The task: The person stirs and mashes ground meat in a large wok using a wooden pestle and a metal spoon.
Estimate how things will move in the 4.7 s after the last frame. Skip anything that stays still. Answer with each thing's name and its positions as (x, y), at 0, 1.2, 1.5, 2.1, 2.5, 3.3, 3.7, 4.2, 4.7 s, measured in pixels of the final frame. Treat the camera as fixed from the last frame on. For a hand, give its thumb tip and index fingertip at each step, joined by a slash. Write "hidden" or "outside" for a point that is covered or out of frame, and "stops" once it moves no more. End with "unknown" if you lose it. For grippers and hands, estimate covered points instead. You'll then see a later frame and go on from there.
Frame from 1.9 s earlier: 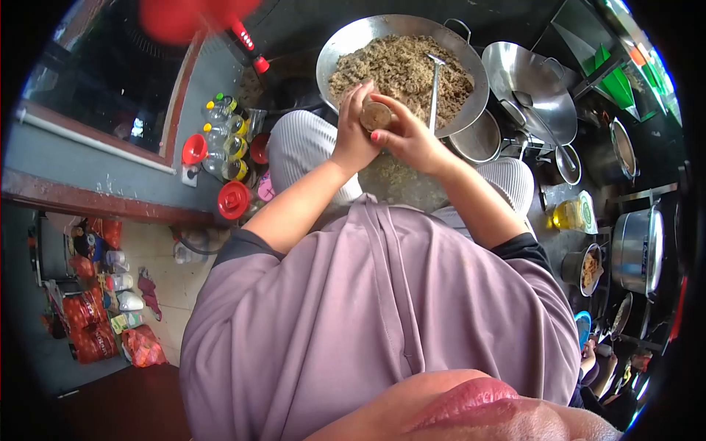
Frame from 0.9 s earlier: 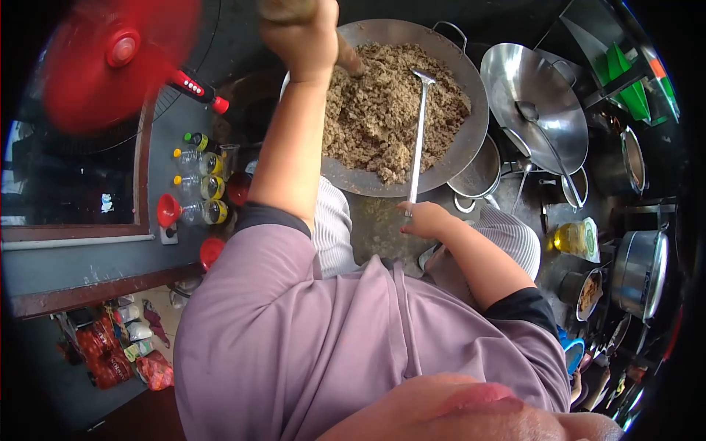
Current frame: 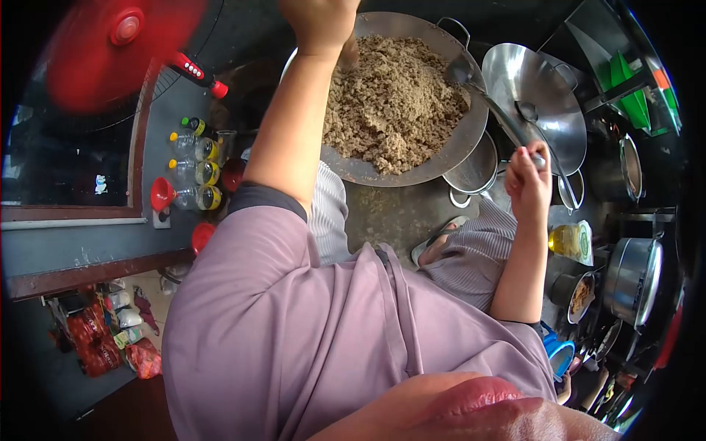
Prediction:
wooden pestle: (340, 33) (352, 32) (368, 3) (358, 34) (359, 18) (360, 5) (366, 5) (360, 13) (354, 28)
long metal spatula: (494, 110) (478, 112) (478, 112) (474, 113) stops
left hand: outside (350, 3)/(344, 8) outside (366, 0)/outside outside/(353, 0) outside outside outside outside/(356, 2)
right hand: (523, 147)/(529, 151) (479, 150)/(490, 150) (479, 149)/(490, 149) (473, 153)/(485, 151) (474, 154)/(486, 152) (470, 156)/(483, 153) (471, 158)/(484, 154) (467, 156)/(480, 153) (464, 158)/(477, 154)

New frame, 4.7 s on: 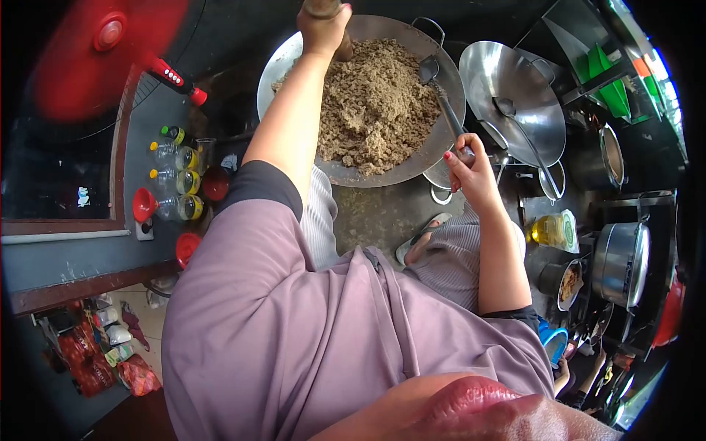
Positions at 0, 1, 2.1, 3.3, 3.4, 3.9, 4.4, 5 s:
wooden pestle: (333, 30) (346, 22) (334, 25) (342, 30) (349, 22) (369, 16) (385, 35) (327, 17)
left hand: outside/(335, 4) outside outside/(339, 1) (352, 3)/(344, 8) outside outside outside outside

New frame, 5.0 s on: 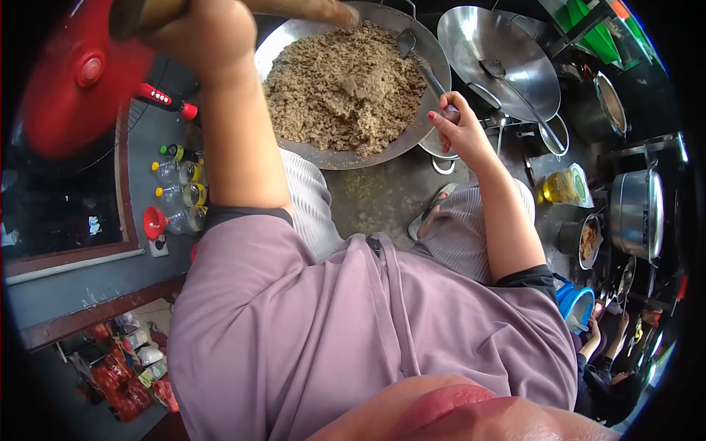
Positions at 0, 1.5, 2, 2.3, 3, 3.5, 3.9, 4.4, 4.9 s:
wooden pestle: (256, 7) (310, 10) (315, 27) (317, 53) (314, 57) (330, 57) (321, 44) (307, 60) (292, 62)
long metal spatula: (428, 75) (447, 83) (449, 85) (439, 86) (435, 87) (432, 88) (435, 85) (432, 89) (444, 95)
left hand: outside outside outside (307, 5)/(300, 3) (304, 9)/(298, 12) (325, 8)/(318, 8) outside (290, 4)/(286, 10) outside/(258, 7)
right hand: (428, 112)/(441, 109) (415, 126)/(426, 115) (414, 127)/(423, 116) (403, 130)/(411, 116) (396, 133)/(404, 118) (394, 136)/(403, 119) (396, 135)/(406, 119) (393, 147)/(401, 133) (416, 155)/(416, 146)

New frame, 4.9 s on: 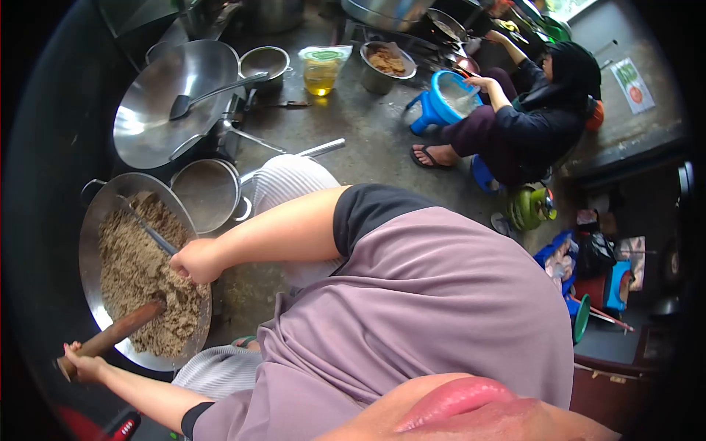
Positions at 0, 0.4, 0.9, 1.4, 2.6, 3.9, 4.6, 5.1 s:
left hand: (63, 341)/(68, 344) (62, 336)/(66, 338) (63, 338)/(67, 338) (63, 338)/(67, 339) (64, 336)/(66, 337) (62, 329)/(64, 331) stops
right hand: (196, 279)/(189, 275) (196, 287)/(186, 279) (197, 293)/(187, 283) (197, 293)/(187, 283) (198, 296)/(190, 284) (199, 298)/(190, 285) (201, 297)/(192, 284) (174, 284)/(169, 268)

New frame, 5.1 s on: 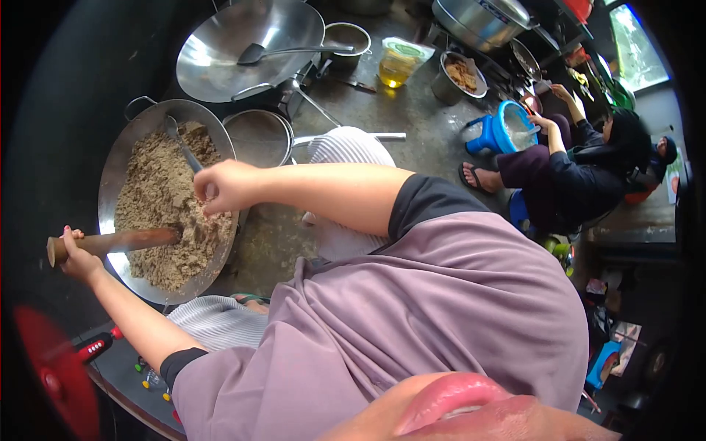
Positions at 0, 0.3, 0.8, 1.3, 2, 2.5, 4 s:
wooden pestle: (115, 243) (114, 246) (113, 258) (113, 255) (105, 258) (131, 250) hidden
long metal spatula: (189, 155) (184, 142) (177, 153) (179, 155) (173, 178) (189, 182) (183, 192)
left hand: (66, 228)/(68, 233) (67, 232)/(69, 237) (66, 251)/(68, 255) (66, 249)/(67, 250) (69, 240)/(71, 246) (145, 239)/(128, 238) (61, 269)/(56, 273)
right hand: (207, 217)/(207, 200) (192, 181)/(191, 162) (185, 204)/(186, 185) (191, 210)/(190, 191) (220, 236)/(209, 215) (256, 255)/(247, 238) (231, 233)/(229, 221)

